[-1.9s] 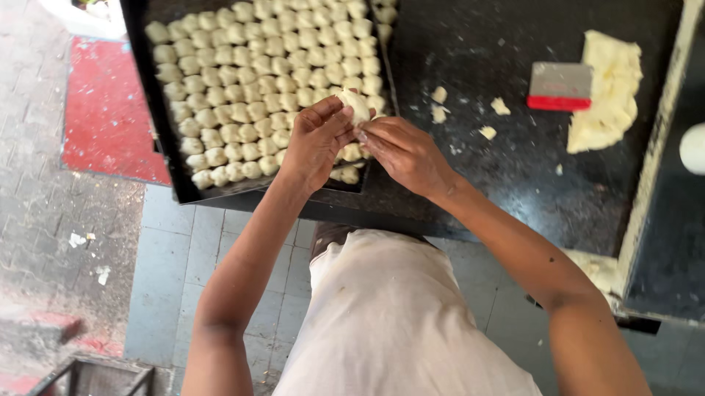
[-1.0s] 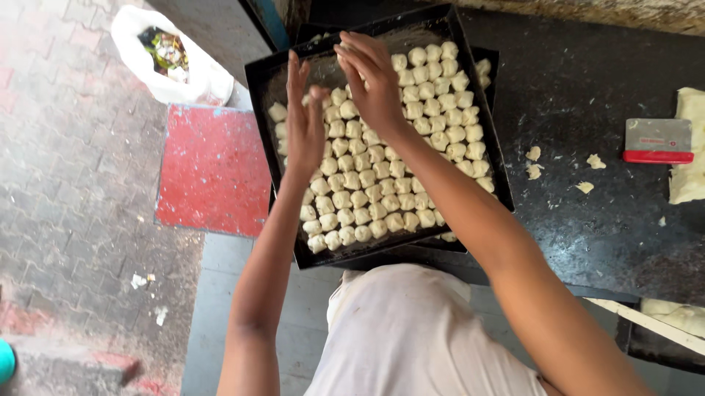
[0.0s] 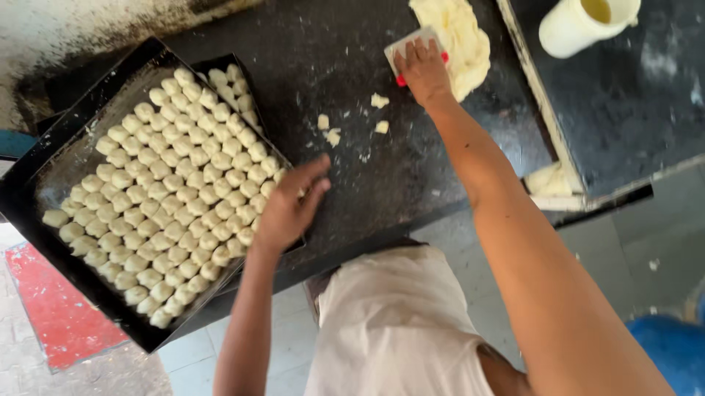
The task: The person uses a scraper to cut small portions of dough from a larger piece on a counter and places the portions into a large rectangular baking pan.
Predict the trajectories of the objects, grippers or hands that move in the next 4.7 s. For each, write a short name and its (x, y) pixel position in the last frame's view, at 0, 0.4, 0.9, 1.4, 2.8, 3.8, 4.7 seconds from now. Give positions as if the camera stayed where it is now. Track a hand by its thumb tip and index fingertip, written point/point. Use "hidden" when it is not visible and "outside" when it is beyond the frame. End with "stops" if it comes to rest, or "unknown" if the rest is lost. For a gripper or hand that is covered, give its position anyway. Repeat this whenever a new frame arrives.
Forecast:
metal dough scraper with red handle: (413, 55) (344, 147) (339, 148) (339, 148) (350, 90) (382, 80) (400, 41)
large flat dough slab: (459, 44) (459, 44) (461, 38) (372, 90) (379, 77) stops
left hand: (323, 187)/(323, 164) (343, 207)/(342, 192) (334, 222)/(335, 209) (366, 193)/(369, 181) (270, 218)/(270, 202) (315, 211)/(319, 197) (324, 111)/(324, 95)
right hand: (410, 66)/(400, 44) (345, 168)/(332, 139) outside (395, 103)/(398, 90) (348, 89)/(355, 56) (374, 35)/(379, 8) (396, 29)/(406, 5)

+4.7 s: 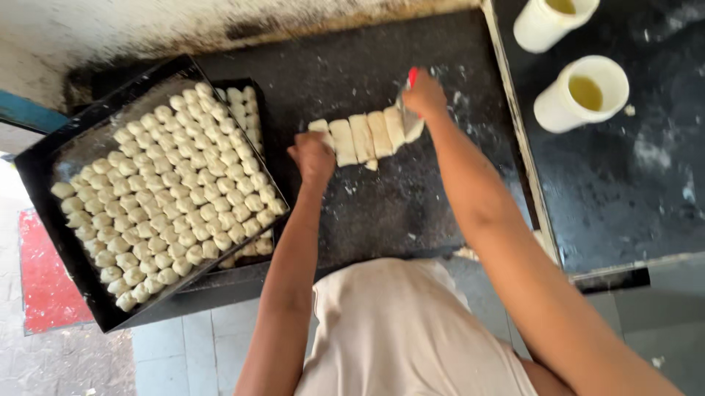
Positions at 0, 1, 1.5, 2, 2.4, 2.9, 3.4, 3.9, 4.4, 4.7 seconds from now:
metal dough scraper with red handle: (408, 99) (429, 101) (395, 81) (381, 177) (413, 152) (404, 135) stops
small dough piece: hidden hidden hidden (347, 194) (342, 192) (283, 204) (147, 211) (6, 170) hidden hidden
dough strip piece: (321, 132) (383, 178) (382, 180) (409, 175) stops
left hand: (322, 147)/(326, 133) (347, 194)/(346, 182) (345, 196)/(344, 180) (345, 192)/(343, 179) (329, 192)/(335, 180) (279, 209)/(279, 187) (146, 215)/(145, 196) outside (111, 137)/(112, 133) (138, 131)/(111, 107)
right hand: (405, 88)/(418, 70) (362, 210)/(369, 178) (403, 101)/(413, 74) (384, 168)/(394, 145) (412, 139)/(424, 120) (293, 219)/(284, 214) (158, 213)/(136, 215) (16, 171)/(10, 160) (183, 128)/(187, 118) (359, 189)/(366, 172)

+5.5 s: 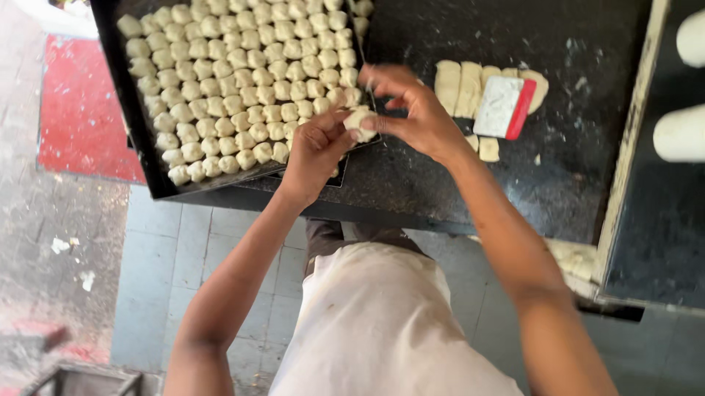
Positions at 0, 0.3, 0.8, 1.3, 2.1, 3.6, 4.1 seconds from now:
small dough piece: (359, 122) (318, 123) (268, 90) (209, 59) hidden hidden hidden
small dough piece: (471, 143) (471, 143) (471, 143) (471, 143) (471, 143) (355, 127) (396, 133)
left hand: (355, 134)/(355, 101) (320, 132)/(322, 108) (278, 104)/(271, 82) (201, 68)/(206, 42) outside (351, 131)/(361, 111) (395, 138)/(394, 127)
right hand: (368, 121)/(368, 96) (330, 151)/(322, 133) (381, 116)/(380, 108) (209, 90)/(195, 80) outside (358, 154)/(354, 133) (417, 190)/(421, 175)

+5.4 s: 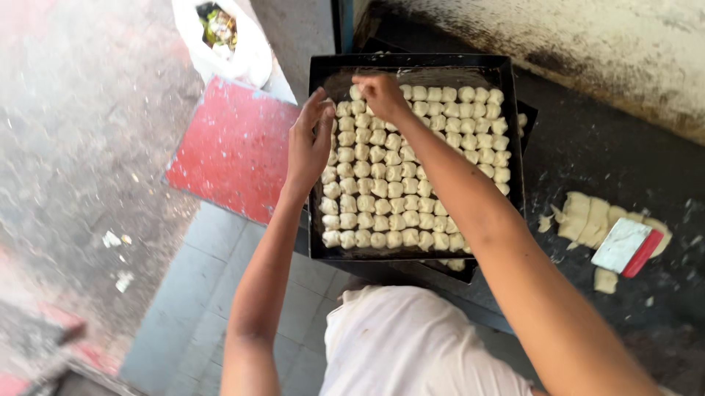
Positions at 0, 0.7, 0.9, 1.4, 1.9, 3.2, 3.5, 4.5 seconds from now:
dough strip piece: (606, 280) (610, 284) (543, 238) (492, 225) (437, 189) hidden hidden hidden
dough strip piece: (574, 216) (574, 216) (574, 216) (574, 216) (574, 216) (588, 222) (572, 238) (582, 287)
left hand: (335, 112)/(319, 84) (502, 213)/(531, 205) (581, 269)/(603, 243) (530, 254)/(537, 236) (450, 211)/(444, 194) (447, 167)/(450, 149) (558, 293)/(567, 286) (565, 284)/(565, 273)
right hand: (361, 88)/(364, 96) (627, 288)/(636, 277) (591, 258)/(596, 249) (549, 254)/(538, 238) (461, 232)/(462, 216) (621, 164)/(634, 154) (571, 265)/(588, 253) (622, 309)/(635, 296)

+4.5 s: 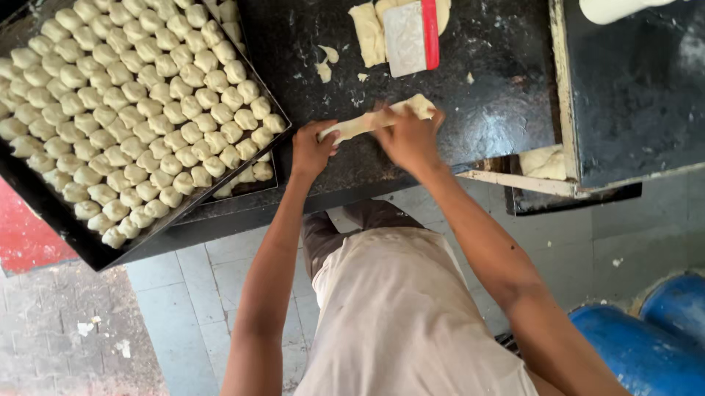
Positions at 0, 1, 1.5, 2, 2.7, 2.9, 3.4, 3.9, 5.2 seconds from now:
metal dough scraper with red handle: (411, 37) (385, 97) (416, 34) stops
dough strip piece: (372, 120) (399, 118) (412, 116) stops
small dough piece: hidden (327, 134) (332, 125) (183, 139) outside outside outside stops
small dough piece: hidden (352, 133) (352, 133) (352, 133) (352, 133) (352, 133) (345, 120) (238, 90) (264, 86)
left hand: (336, 131)/(335, 120) (327, 149)/(329, 138) (335, 139)/(322, 113) (163, 156)/(163, 129) outside outside outside (193, 100)/(193, 77) (254, 104)/(245, 93)
right hand: (376, 123)/(386, 102) (379, 83)/(392, 63) (362, 72)/(366, 65) (168, 136)/(161, 127) outside outside (270, 134)/(272, 115) (290, 57)/(294, 38) (327, 175)/(322, 163)

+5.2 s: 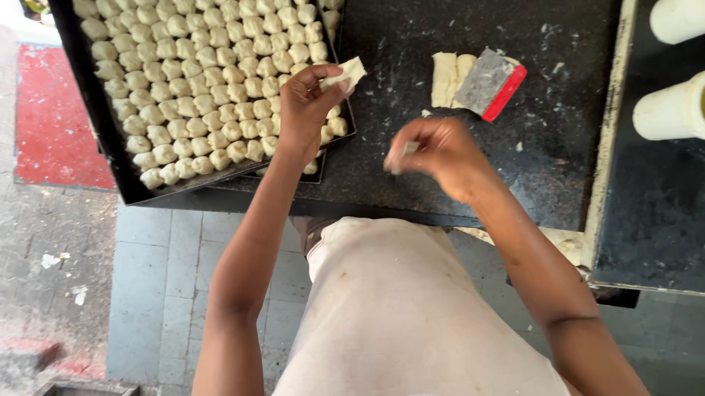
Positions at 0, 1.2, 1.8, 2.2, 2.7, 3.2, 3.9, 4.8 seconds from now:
small dough piece: (346, 75) (271, 69) (207, 41) outside outside outside hidden hidden
small dough piece: (423, 142) (423, 142) (423, 142) (423, 142) (424, 129) (337, 105) (385, 119) (367, 133)
left hand: (348, 82)/(344, 70) (209, 46)/(224, 21) outside (186, 68)/(186, 41) (337, 143)/(349, 122) (345, 109)/(344, 86) (395, 128)/(389, 79) (368, 132)/(367, 104)
right hand: (394, 163)/(394, 150) (321, 98)/(321, 73) (165, 21)/outside outside (430, 133)/(432, 114) (430, 103)/(426, 86) (406, 121)/(392, 105) (514, 97)/(515, 89)

